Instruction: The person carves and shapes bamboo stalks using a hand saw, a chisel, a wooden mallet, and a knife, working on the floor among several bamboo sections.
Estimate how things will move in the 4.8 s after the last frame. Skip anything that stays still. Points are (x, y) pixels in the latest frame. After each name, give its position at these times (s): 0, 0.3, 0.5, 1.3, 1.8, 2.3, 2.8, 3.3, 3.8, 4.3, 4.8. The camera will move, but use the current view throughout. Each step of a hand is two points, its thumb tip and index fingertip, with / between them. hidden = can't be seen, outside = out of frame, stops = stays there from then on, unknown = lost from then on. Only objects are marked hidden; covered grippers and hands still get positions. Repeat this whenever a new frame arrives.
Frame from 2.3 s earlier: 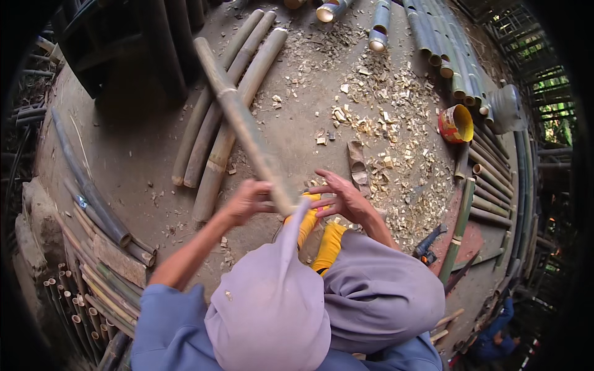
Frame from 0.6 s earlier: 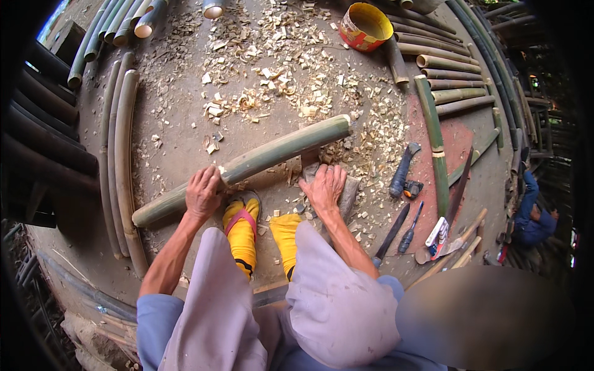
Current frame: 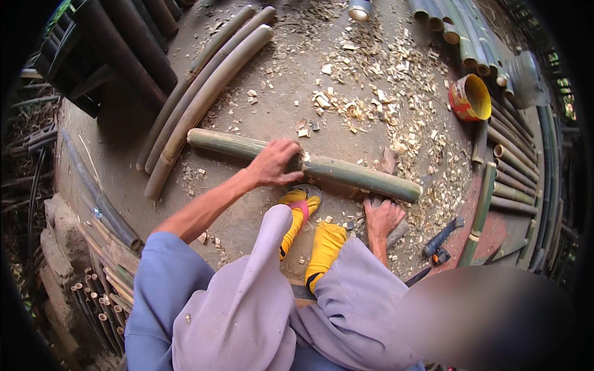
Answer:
thick green bamboo section: (304, 164) (306, 167) (306, 167) (308, 159) (318, 173) (313, 160) (321, 164) (321, 166) (321, 164) (319, 163) (316, 162)
wooden club mallet: (394, 232) (395, 230) (395, 231) (380, 241) stops
white-handled hand saw: (463, 285) (463, 285) (463, 285) (463, 285) (463, 285) (482, 301) (418, 242) (420, 243) (431, 218) (434, 225) (441, 243)
left hand: (296, 168)/(299, 145) (205, 117)/(206, 91) (205, 102)/(204, 79) (276, 169)/(290, 147) (321, 148)/(344, 119) (378, 191)/(385, 174) (402, 189)/(391, 176) (405, 190)/(392, 177) (404, 192)/(391, 181) (383, 194)/(391, 181) (383, 191)/(389, 178)
right hand: (366, 200)/(383, 204) (367, 202)/(384, 207) (368, 204)/(383, 209) (399, 260)/(408, 254) (418, 315)/(432, 306) (447, 323)/(455, 326) (381, 285)/(401, 273) (381, 280)/(396, 270) (392, 256)/(403, 246) (391, 252)/(404, 243) (386, 269)/(404, 254)

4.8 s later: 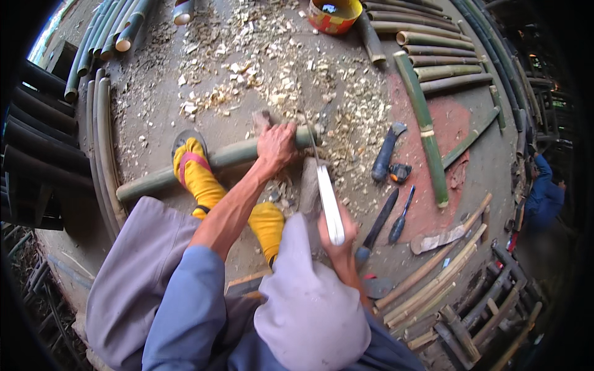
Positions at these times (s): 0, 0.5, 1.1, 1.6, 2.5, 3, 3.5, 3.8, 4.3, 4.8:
thick green bamboo section: (219, 159) (214, 159) (235, 149) (239, 154) (246, 153) stops
wooden club mallet: (309, 192) (309, 192) (309, 192) (309, 192) (310, 198) (324, 205) (326, 204) (476, 190) (538, 182) (398, 166)
white-handled hand saw: (319, 165) (446, 189) (452, 170) stops
black-handled chisel: (400, 219) (400, 219) (400, 219) (405, 223) (229, 116) (268, 105) (287, 108) (328, 121) (330, 123) (314, 120)
left hand: (292, 146)/(289, 131) (288, 149)/(289, 123) (225, 167)/(216, 143) (249, 171)/(239, 142) (256, 122)/(250, 110) (294, 107)/(287, 108) (304, 110)/(297, 103) (350, 126)/(337, 112) (347, 124)/(336, 115) (327, 124)/(323, 115)
right hand: (326, 218)/(335, 195) (414, 249)/(422, 247) (428, 215)/(439, 202) (398, 231)/(413, 222) (298, 238)/(325, 212) (309, 237)/(337, 208) (312, 235)/(337, 210) (426, 212)/(457, 183) (541, 203)/(536, 149) (377, 206)/(422, 166)

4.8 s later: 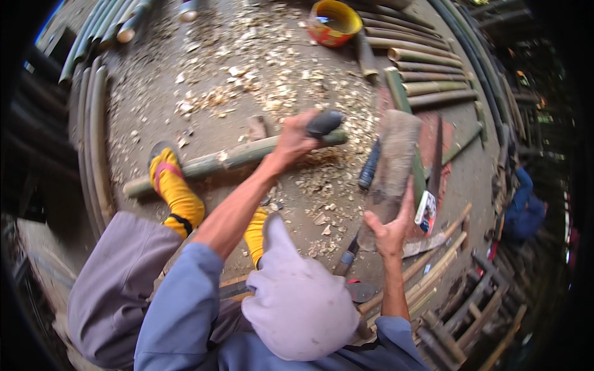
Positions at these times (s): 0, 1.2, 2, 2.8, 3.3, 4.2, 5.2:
wooden club mallet: (390, 176) (323, 216) (394, 128) (379, 189) (327, 215) (325, 218) (335, 211)
black-handled chisel: (314, 129) (297, 112) (332, 126) (296, 127) (326, 136) (217, 141) (278, 145)
left hand: (323, 133)/(320, 125) (322, 118)/(310, 118) (343, 132)/(340, 123) (316, 132)/(309, 125) (344, 139)/(336, 135) (245, 139)/(233, 138) (288, 144)/(283, 137)
right hand: (368, 213)/(411, 177) (305, 248)/(334, 229) (389, 180)/(427, 139) (352, 221)/(388, 197) (318, 247)/(343, 229) (317, 244)/(341, 227) (327, 241)/(357, 214)

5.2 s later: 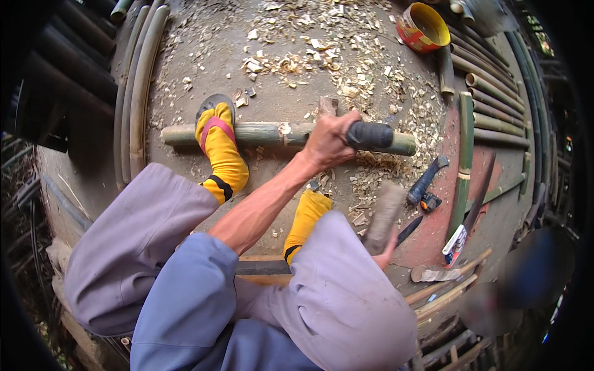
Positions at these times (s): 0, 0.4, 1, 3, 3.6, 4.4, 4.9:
wooden club mallet: (383, 218) (409, 163) (418, 175) (505, 256) (389, 203) (350, 229) (350, 229)
black-handled chisel: (351, 135) (354, 138) (350, 136) (330, 141) (252, 105) (387, 190) (393, 188)
left hand: (361, 137)/(358, 129) (357, 141)/(358, 131) (349, 137)/(350, 134) (333, 143)/(332, 134) (275, 109)/(267, 105) (383, 203)/(397, 187) (391, 198)/(397, 182)
right hand: (362, 244)/(396, 226) (399, 203)/(449, 160) (386, 222)/(439, 179) (473, 274)/(503, 210) (361, 238)/(405, 216) (333, 245)/(366, 232) (333, 244)/(365, 233)

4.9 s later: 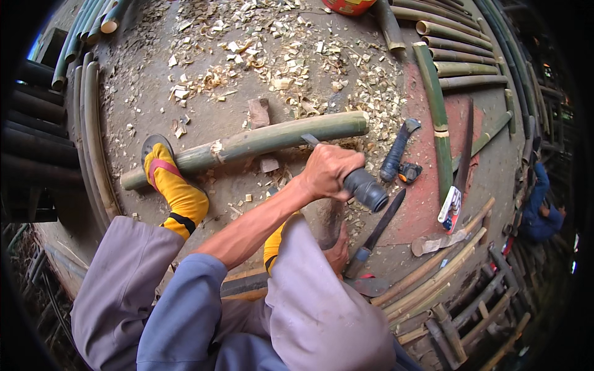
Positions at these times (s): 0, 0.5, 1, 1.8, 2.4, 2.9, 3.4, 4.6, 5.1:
wooden club mallet: (329, 223) (496, 204) (439, 186) (339, 204) (336, 220) (340, 216) (428, 168) hidden (347, 214)
black-handled chisel: (351, 176) (373, 128) (369, 126) (276, 132) (354, 187) (364, 180) (371, 136) (310, 200) (327, 200)
left hand: (353, 186)/(353, 168) (380, 133)/(374, 121) (373, 132)/(369, 120) (316, 138)/(303, 128) (353, 205)/(362, 185) (367, 190)/(366, 174) (376, 142)/(376, 131) (313, 213)/(324, 202) (348, 136)/(357, 119)
right hand: (316, 242)/(345, 223) (460, 222)/(487, 188) (422, 213)/(463, 179) (322, 233)/(354, 213) (321, 232)/(347, 223) (324, 233)/(354, 215) (396, 218)/(455, 174) (333, 217)/(339, 190) (319, 217)/(334, 195)

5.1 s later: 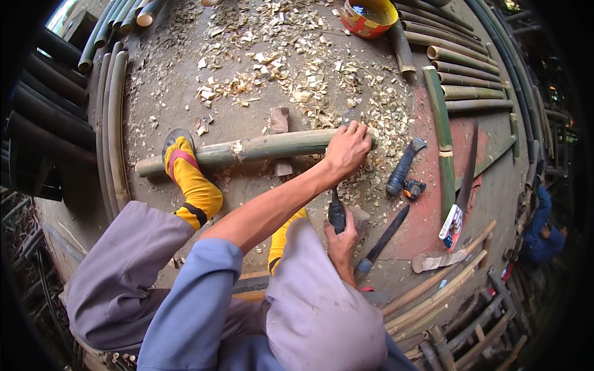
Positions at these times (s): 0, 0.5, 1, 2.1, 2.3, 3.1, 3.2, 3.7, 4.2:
thick green bamboo section: (256, 147) (257, 149) (255, 150) (253, 150) (249, 151) (273, 147) stops
black-handled chisel: (336, 208) (335, 202) (321, 175) (295, 173) (326, 207) (315, 192) (312, 191) (323, 176) (338, 139)
left hand: (360, 149)/(369, 134) (366, 143)/(367, 133) (372, 145)/(369, 145) (377, 139)/(378, 139) (343, 163)/(355, 117) (263, 182)/(271, 164) (271, 193)/(281, 177) (332, 181)/(332, 173) (341, 145)/(336, 130)
right hand: (327, 223)/(343, 204) (323, 217)/(339, 201) (311, 202)/(323, 186) (298, 207)/(306, 191) (323, 226)/(334, 210) (322, 218)/(332, 198) (320, 219)/(329, 198) (335, 188)/(346, 166) (322, 254)/(350, 233)

